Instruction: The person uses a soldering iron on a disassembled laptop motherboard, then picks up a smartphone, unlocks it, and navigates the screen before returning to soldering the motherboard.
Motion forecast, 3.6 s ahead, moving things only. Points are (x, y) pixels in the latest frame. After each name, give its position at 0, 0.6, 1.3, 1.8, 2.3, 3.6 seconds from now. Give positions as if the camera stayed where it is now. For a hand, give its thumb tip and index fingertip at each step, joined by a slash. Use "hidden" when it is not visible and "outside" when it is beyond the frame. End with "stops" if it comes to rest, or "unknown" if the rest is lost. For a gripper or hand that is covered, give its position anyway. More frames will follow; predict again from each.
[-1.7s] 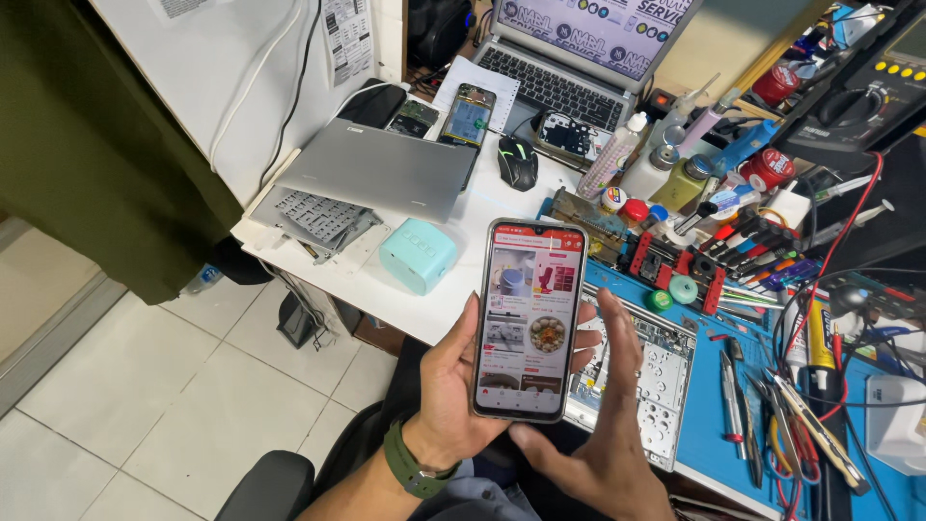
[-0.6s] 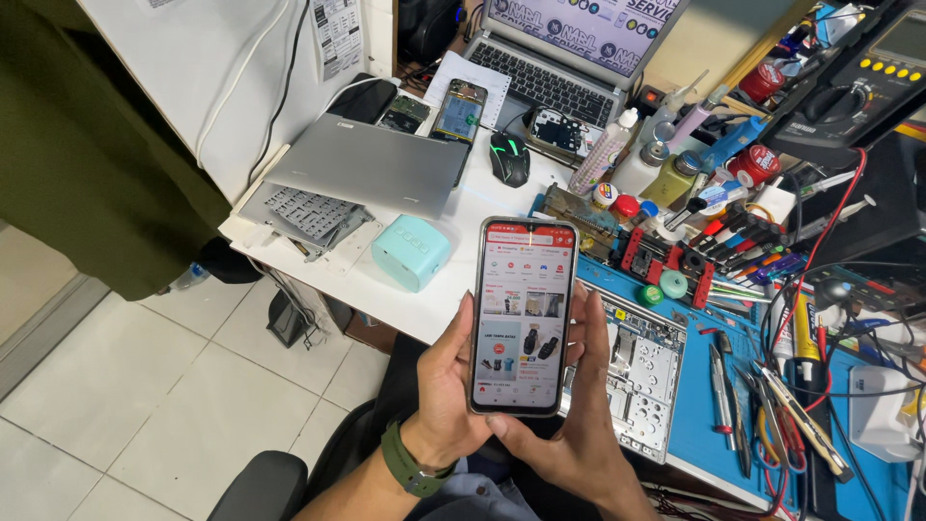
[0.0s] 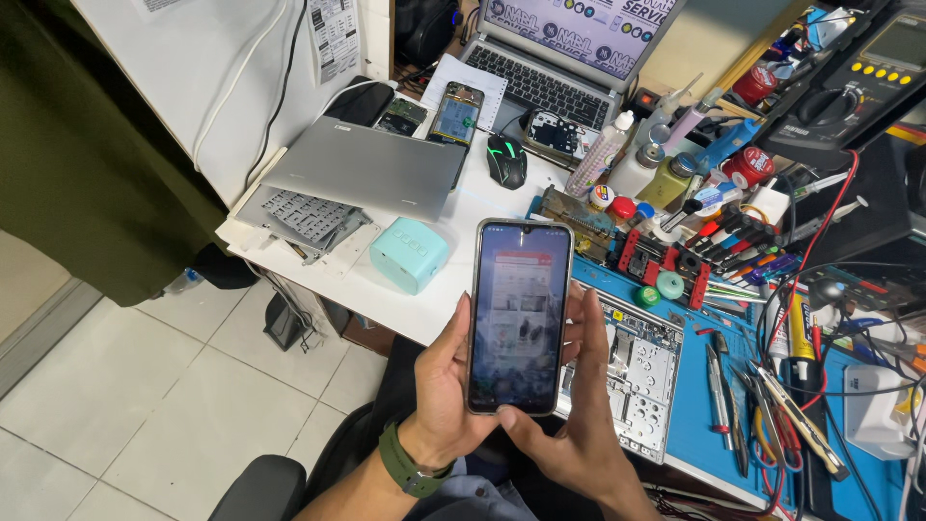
smartphone in a clear case: (518, 317) (543, 348) (539, 343) (530, 339) (525, 312) (588, 335)
left hand: (462, 307)/(533, 298) (494, 326)/(575, 318) (484, 334)/(540, 312) (474, 332)/(528, 315) (479, 305)/(550, 278) (540, 330)/(596, 311)
right hand: (506, 419)/(597, 306) (611, 292)/(604, 273) (555, 356)/(611, 264) (606, 352)/(592, 298) (594, 414)/(602, 385) (560, 441)/(587, 391)

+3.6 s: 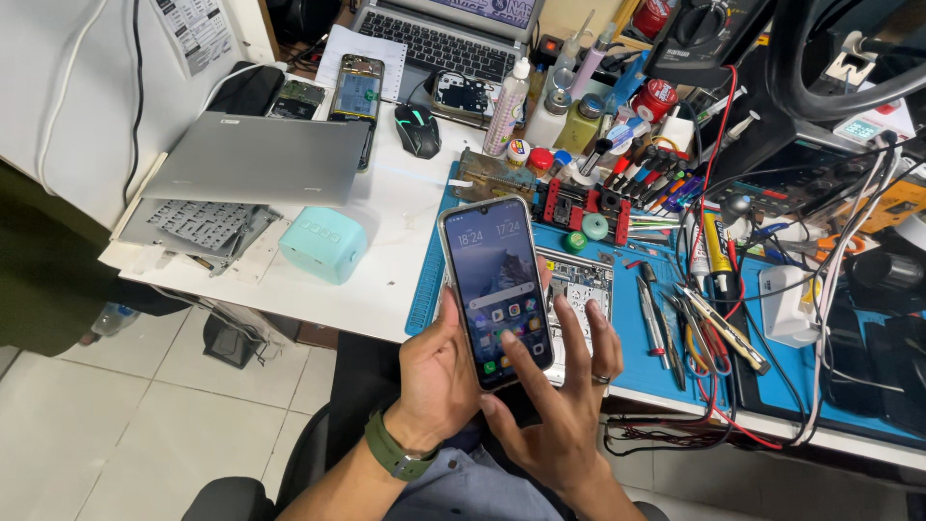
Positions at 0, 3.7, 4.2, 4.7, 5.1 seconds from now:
corded soldering iron: hidden hidden (590, 426) (531, 404) (527, 409)
left hand: (449, 297)/(503, 267) (443, 393)/(450, 398) (486, 366)/(491, 385) stops

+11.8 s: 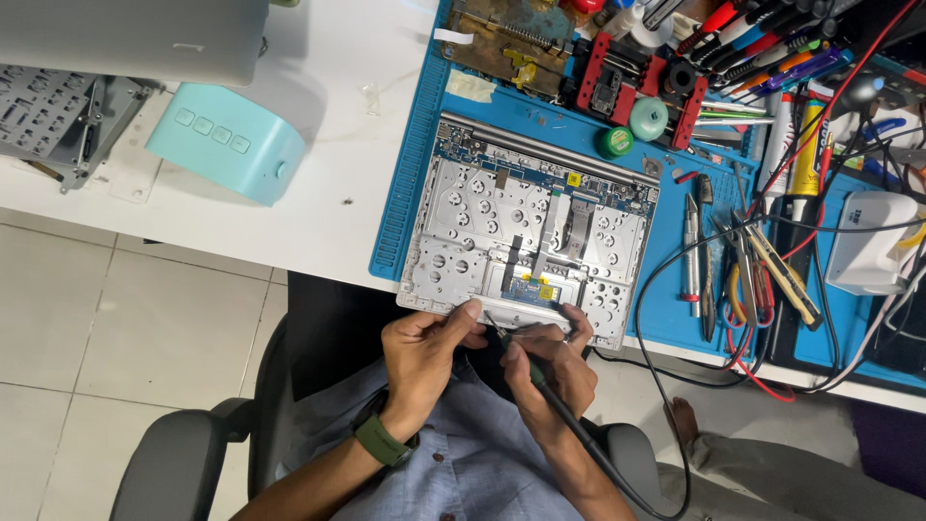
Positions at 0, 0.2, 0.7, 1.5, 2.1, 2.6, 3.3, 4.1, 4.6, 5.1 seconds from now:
corded soldering iron: (534, 373) (543, 373) (538, 373) (535, 373) (534, 373) (533, 374) (557, 378) (555, 375) (557, 382) (539, 376)
right hand: (515, 354)/(522, 361) (525, 353)/(534, 363) (520, 358)/(528, 364) (515, 352)/(528, 370) (514, 354)/(523, 367) (514, 352)/(526, 369) (536, 360)/(546, 365) (530, 370)/(534, 353) (530, 369)/(535, 362) (515, 367)/(520, 360)

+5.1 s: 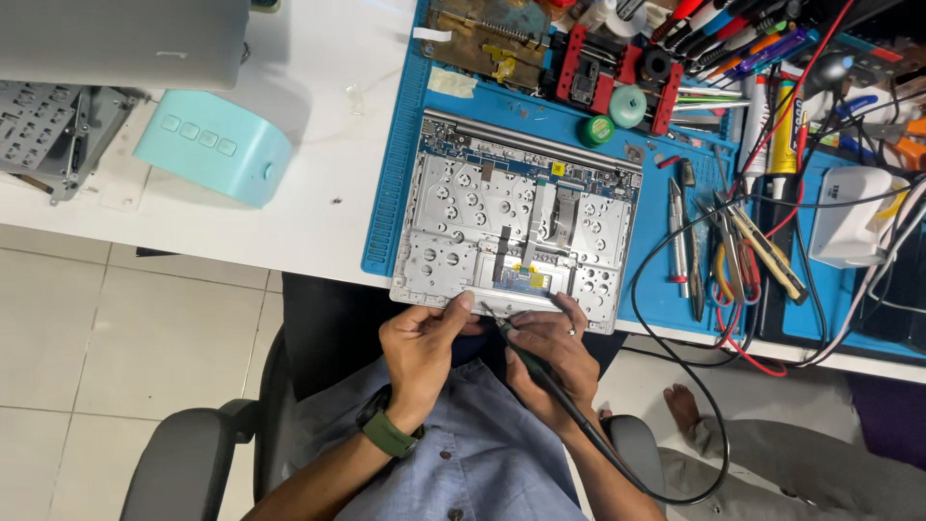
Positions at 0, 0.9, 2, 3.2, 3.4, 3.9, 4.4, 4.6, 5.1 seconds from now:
right hand: (509, 358)/(513, 351) (506, 359)/(511, 349) (506, 358)/(511, 350) (526, 351)/(519, 350) (526, 348)/(519, 348) (523, 349)/(516, 349) (524, 347)/(521, 346) (520, 346)/(518, 348) (516, 346)/(514, 344)

